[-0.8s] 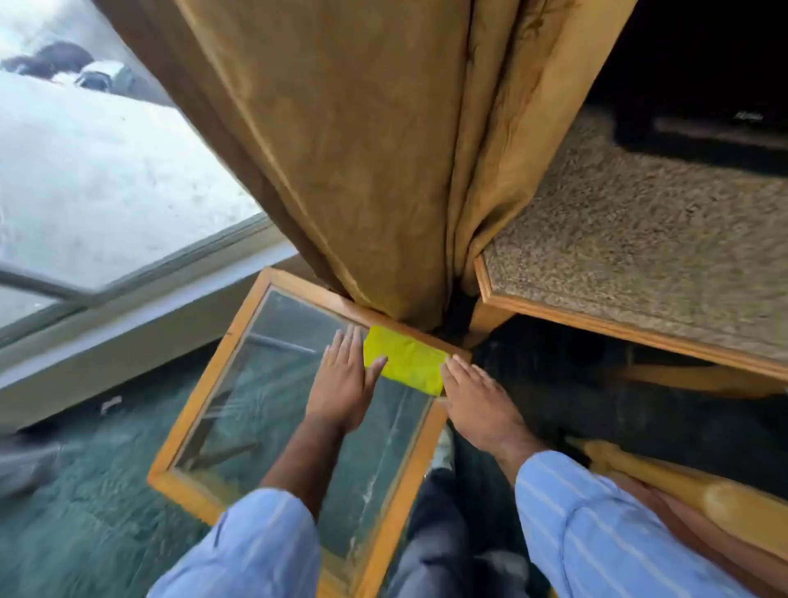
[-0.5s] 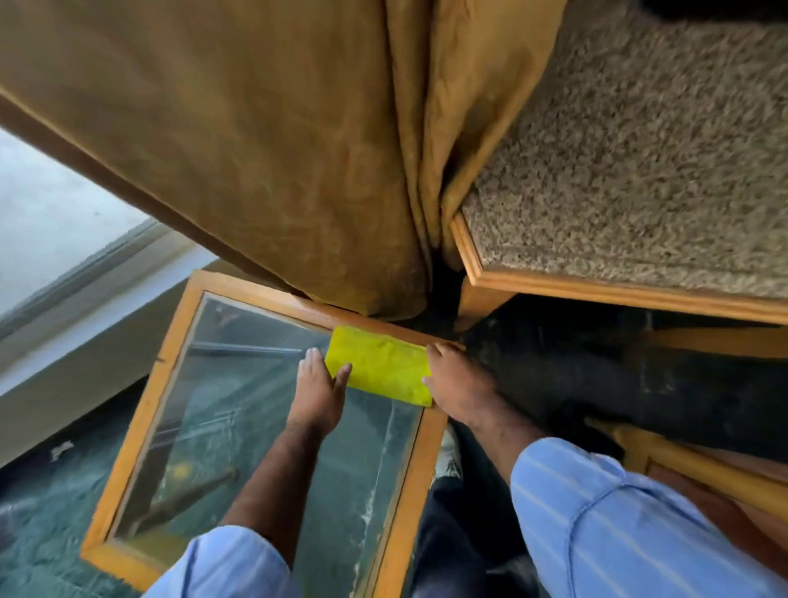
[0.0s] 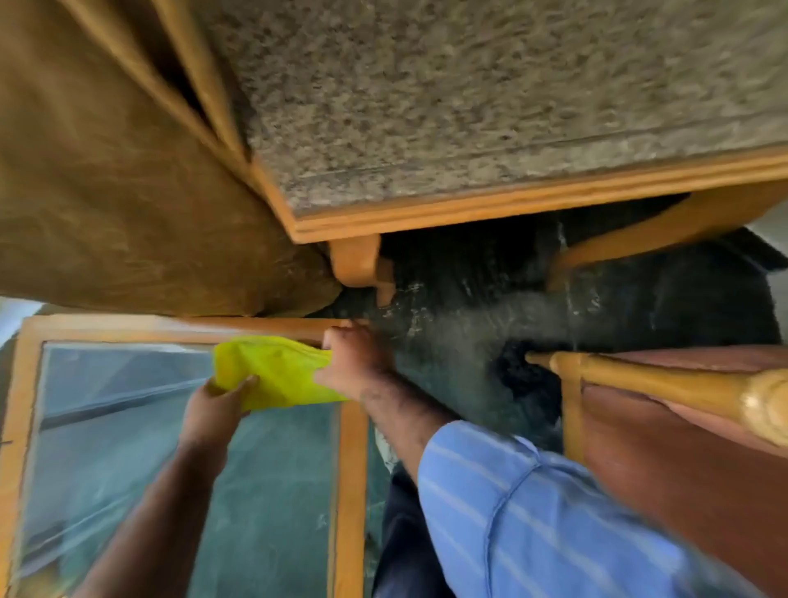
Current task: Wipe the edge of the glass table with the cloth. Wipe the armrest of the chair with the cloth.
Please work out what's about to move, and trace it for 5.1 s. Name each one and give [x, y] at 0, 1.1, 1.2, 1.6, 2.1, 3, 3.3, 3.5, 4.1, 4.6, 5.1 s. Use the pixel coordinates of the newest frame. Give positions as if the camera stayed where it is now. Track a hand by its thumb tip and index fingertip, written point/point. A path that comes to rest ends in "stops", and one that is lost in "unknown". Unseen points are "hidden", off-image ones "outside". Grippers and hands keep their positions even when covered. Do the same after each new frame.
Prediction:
folded yellow cloth: [278, 374] outside outside outside [782, 396] outside outside outside outside outside outside
left hand: [251, 383]/[250, 388] outside outside outside outside outside outside outside unknown
right hand: [321, 373]/[329, 348] outside outside outside outside outside outside outside outside outside outside

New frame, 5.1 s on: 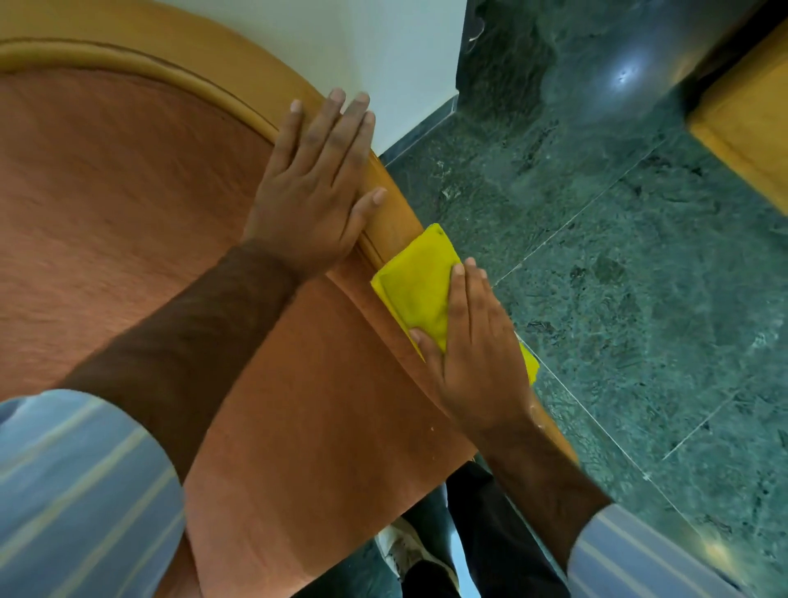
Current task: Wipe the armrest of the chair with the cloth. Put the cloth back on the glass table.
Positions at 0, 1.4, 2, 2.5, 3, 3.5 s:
folded yellow cloth: [453, 321] [433, 303] [272, 285] outside outside outside
left hand: [378, 182]/[357, 111] [422, 196]/[397, 173] [140, 266]/[117, 281] outside outside outside
right hand: [409, 314]/[457, 259] [435, 306]/[472, 266] [339, 239]/[343, 226] outside outside outside

